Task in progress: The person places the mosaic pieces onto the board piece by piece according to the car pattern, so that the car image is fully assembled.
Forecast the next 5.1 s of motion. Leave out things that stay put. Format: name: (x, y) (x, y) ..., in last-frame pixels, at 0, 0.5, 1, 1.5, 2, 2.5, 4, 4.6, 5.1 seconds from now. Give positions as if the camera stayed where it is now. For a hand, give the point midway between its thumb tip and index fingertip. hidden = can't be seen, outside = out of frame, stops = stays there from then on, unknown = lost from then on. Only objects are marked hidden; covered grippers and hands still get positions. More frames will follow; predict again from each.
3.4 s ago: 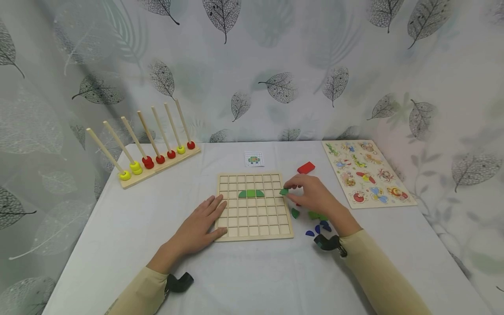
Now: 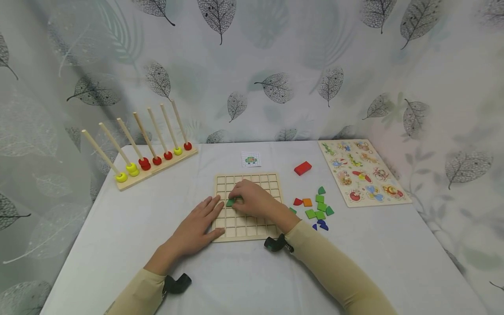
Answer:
right hand: (232, 203) (231, 204) (236, 201) (253, 195) (272, 188) (290, 187) (322, 198) stops

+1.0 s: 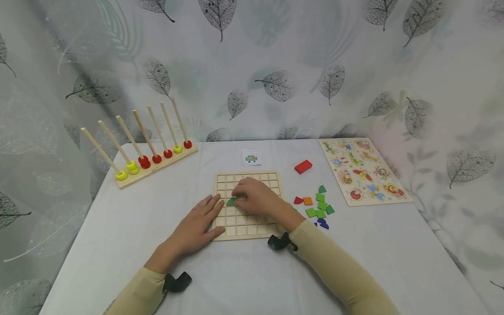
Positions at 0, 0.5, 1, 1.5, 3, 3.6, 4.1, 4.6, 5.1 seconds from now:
light green square mosaic piece: (320, 198) (320, 198) hidden hidden (319, 197) (319, 196) (319, 195) (311, 189) (300, 189)
right hand: (236, 200) (253, 194) (272, 187) (291, 185) (323, 197) (322, 197) (322, 196) (314, 192) (303, 190)

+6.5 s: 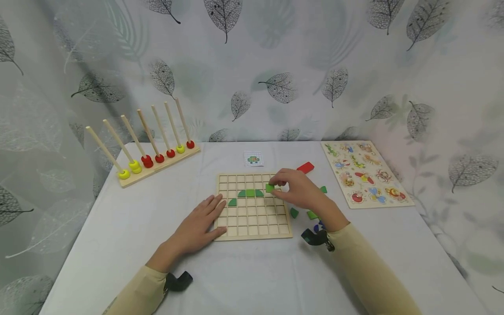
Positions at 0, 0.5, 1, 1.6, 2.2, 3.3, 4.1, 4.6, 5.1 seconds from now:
light green square mosaic piece: (269, 188) (258, 190) (249, 194) (244, 198) (241, 201) stops
right hand: (273, 190) (261, 192) (251, 196) (246, 200) (243, 202) (247, 198) (269, 190) (287, 187) (301, 189)

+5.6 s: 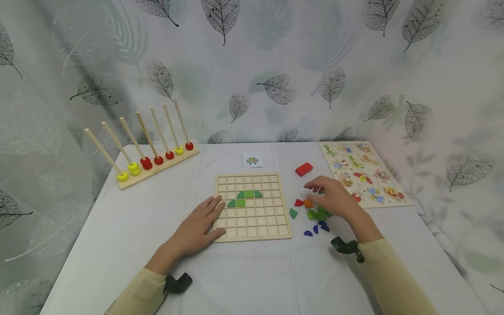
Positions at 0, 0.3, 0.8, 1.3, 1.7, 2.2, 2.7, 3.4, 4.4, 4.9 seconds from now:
orange square mosaic piece: (309, 203) (309, 203) (309, 203) (309, 202) (308, 201) (307, 198) (301, 197) (292, 194) (276, 193) (267, 192)
right hand: (308, 193) (309, 197) (310, 204) (310, 203) (310, 203) (309, 201) (302, 199) (294, 196) (277, 195) (268, 194)

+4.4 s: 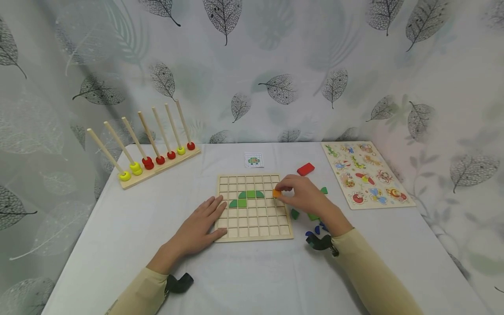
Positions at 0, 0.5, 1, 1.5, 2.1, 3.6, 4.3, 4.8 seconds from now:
orange square mosaic piece: (277, 193) (269, 192) (261, 194) (255, 198) (252, 201) stops
right hand: (278, 195) (270, 194) (262, 197) (256, 199) (253, 203) (254, 202) (268, 188) (286, 183)

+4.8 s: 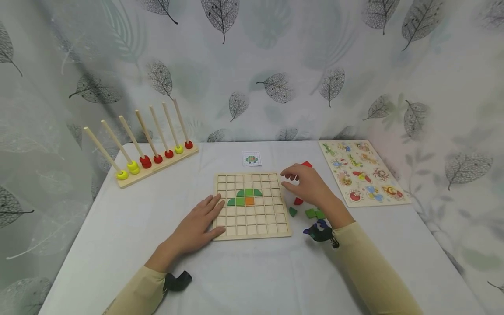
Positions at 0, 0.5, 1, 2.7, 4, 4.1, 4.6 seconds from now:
red quarter-circle mosaic piece: (298, 201) (298, 201) (298, 201) (298, 192) (294, 188) (292, 188) (287, 189)
right hand: (284, 181) (294, 185) (299, 193) (298, 196) (293, 191) (292, 191) (287, 191)

